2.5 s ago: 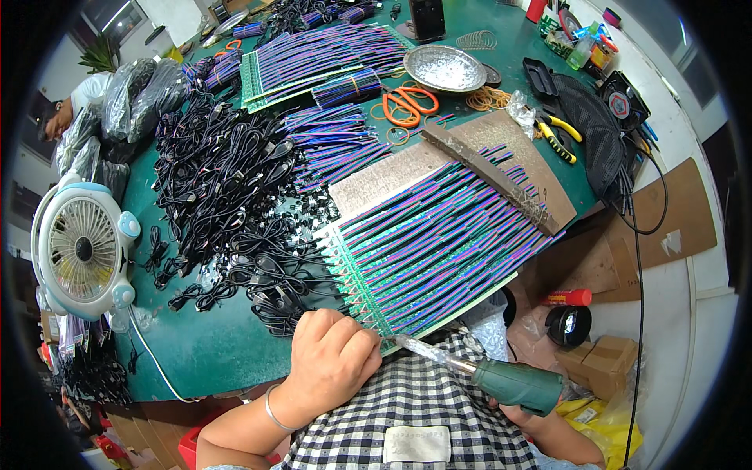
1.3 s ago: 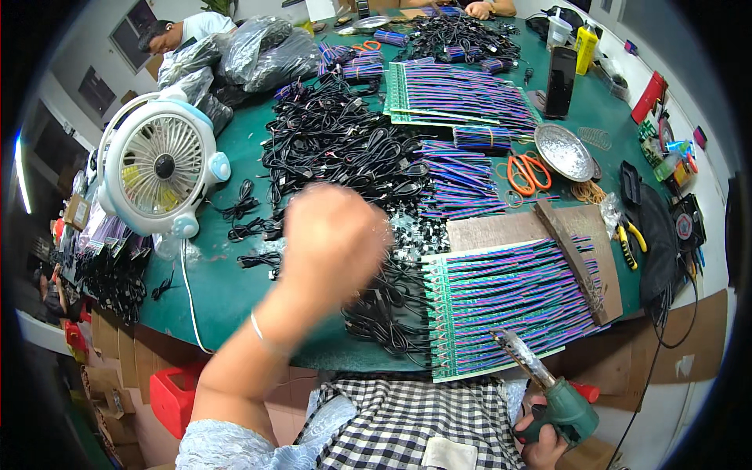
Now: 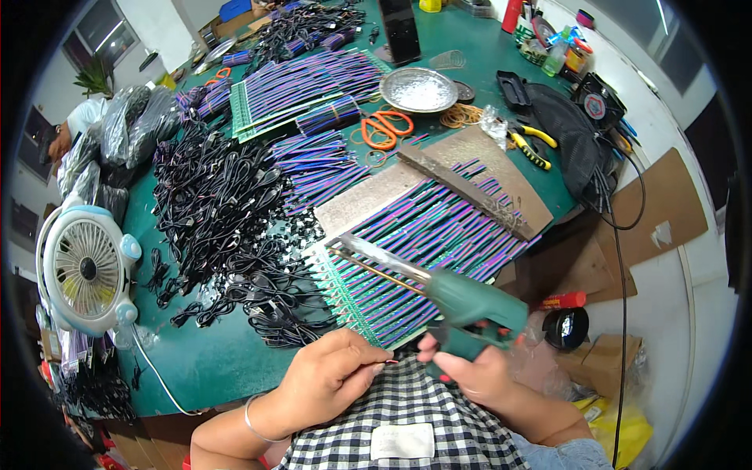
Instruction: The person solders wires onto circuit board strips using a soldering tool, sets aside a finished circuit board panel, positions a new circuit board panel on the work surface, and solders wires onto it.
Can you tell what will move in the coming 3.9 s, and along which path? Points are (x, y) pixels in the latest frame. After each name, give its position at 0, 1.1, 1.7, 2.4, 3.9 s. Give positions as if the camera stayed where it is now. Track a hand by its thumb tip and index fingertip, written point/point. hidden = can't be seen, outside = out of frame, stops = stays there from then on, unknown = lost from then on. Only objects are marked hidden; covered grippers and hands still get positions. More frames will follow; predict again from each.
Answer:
green soldering gun: (468, 301) (453, 300) (485, 299) (517, 381) (521, 372)
coiled black USB cable: (385, 362) (393, 367) (358, 368) (368, 350) (369, 351)
left hand: (379, 373)/(386, 359) (378, 371)/(379, 365) (363, 370)/(361, 364) (363, 354)/(357, 355) (363, 352)/(358, 351)
right hand: (435, 359)/(427, 336) (415, 349)/(415, 340) (439, 341)/(438, 333) (492, 407)/(487, 380) (496, 393)/(494, 372)

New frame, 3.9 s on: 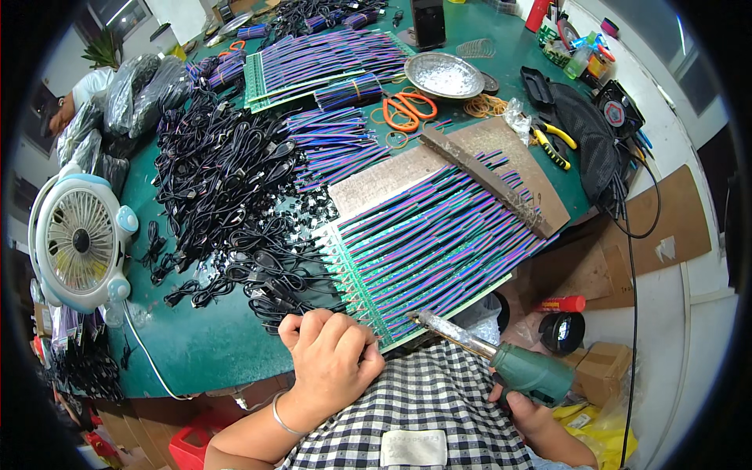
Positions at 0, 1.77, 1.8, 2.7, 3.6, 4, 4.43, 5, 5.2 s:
green soldering gun: (529, 371) (517, 389) (523, 387) (531, 369) (577, 323) (578, 325) (584, 315) (576, 286) (570, 276)
green circuit board panel with purple-blue wires: (414, 253) (414, 253) (414, 253) (414, 253) (413, 247) (412, 246) (343, 224) (37, 201) hidden
left hand: (369, 344)/(365, 342) (364, 359)/(375, 350) (364, 359)/(375, 350) (361, 356)/(373, 343) (359, 324)/(368, 310) (370, 329)/(361, 320) (298, 283)/(302, 273) (53, 288)/(48, 282) (48, 353)/(46, 349)
right hand: (503, 392)/(501, 370) (483, 413)/(489, 384) (484, 410)/(489, 382) (505, 389)/(501, 366) (562, 348)/(554, 318) (562, 352)/(552, 319) (567, 341)/(559, 308) (563, 315)/(549, 286) (558, 304)/(542, 276)

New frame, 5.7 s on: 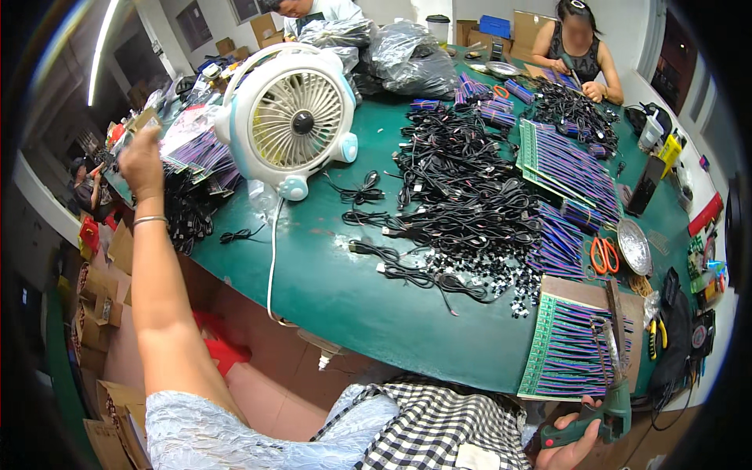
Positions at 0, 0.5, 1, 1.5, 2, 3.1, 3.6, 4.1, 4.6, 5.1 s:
green soldering gun: (617, 409) (611, 405) (647, 348) (636, 343) (652, 372) (577, 370) (579, 366) (580, 369) (591, 369) (632, 428)
green circuit board panel with purple-blue wires: (190, 143) (188, 143) (223, 152) stops
green circuit board panel with purple-blue wires: (566, 348) (566, 348) (566, 348) (576, 336) (589, 321) stops
left hand: (157, 141)/(152, 129) (176, 174)/(160, 149) (493, 377)/(533, 363) unknown
right hand: (598, 420)/(592, 399) (592, 423)/(592, 401) (635, 363)/(630, 346) (626, 362)/(615, 344) (640, 393)/(633, 367) (538, 386)/(544, 377) (540, 383)/(544, 374) (542, 386)/(546, 378) (544, 384)/(550, 376) (609, 436)/(610, 420)

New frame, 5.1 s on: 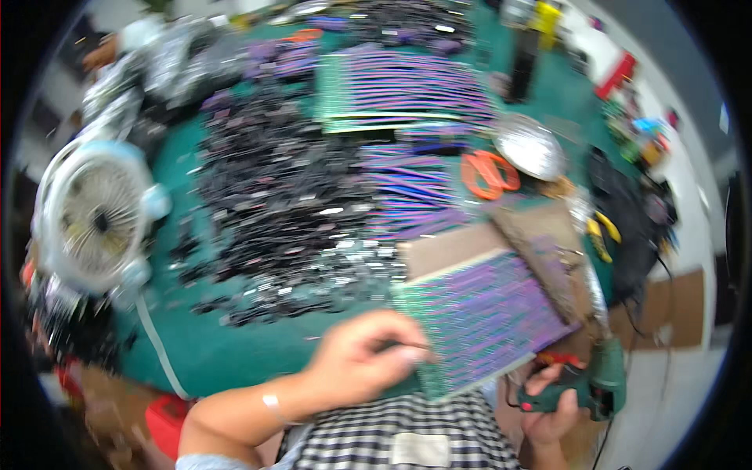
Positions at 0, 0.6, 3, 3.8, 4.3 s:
green soldering gun: (605, 370) (540, 298) (462, 294) (433, 292) (511, 335)
small black connector: hidden (495, 375) (447, 359) (420, 357) (490, 399)
left hand: (417, 356)/(421, 345) (485, 379)/(490, 371) (447, 364)/(432, 364) (430, 356)/(419, 346) (474, 405)/(481, 393)
right hand: (576, 390)/(574, 363) (547, 359)/(517, 296) unknown

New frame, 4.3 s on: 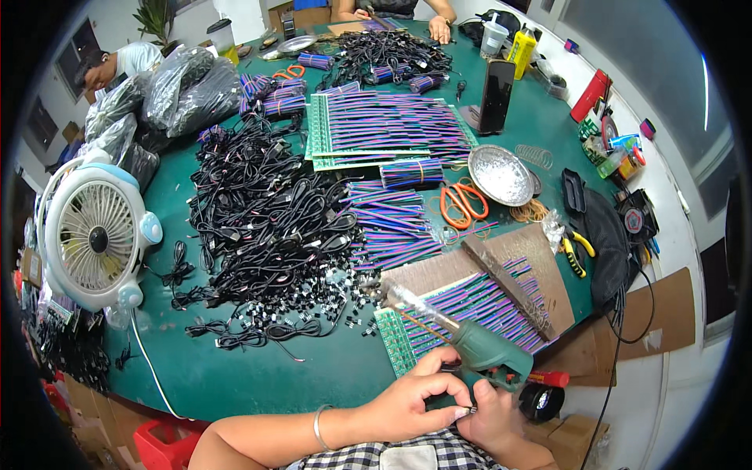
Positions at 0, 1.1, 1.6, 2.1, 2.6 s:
green soldering gun: (488, 349) (501, 399) (489, 403) (482, 399) (481, 401)
small black connector: (472, 410) (377, 325) stops
left hand: (457, 416)/(463, 405) (369, 328)/(367, 324) stops
right hand: (479, 384)/(469, 347) (462, 415)/(461, 409) (455, 411)/(456, 408) (452, 411)/(456, 403) (452, 411)/(456, 400)

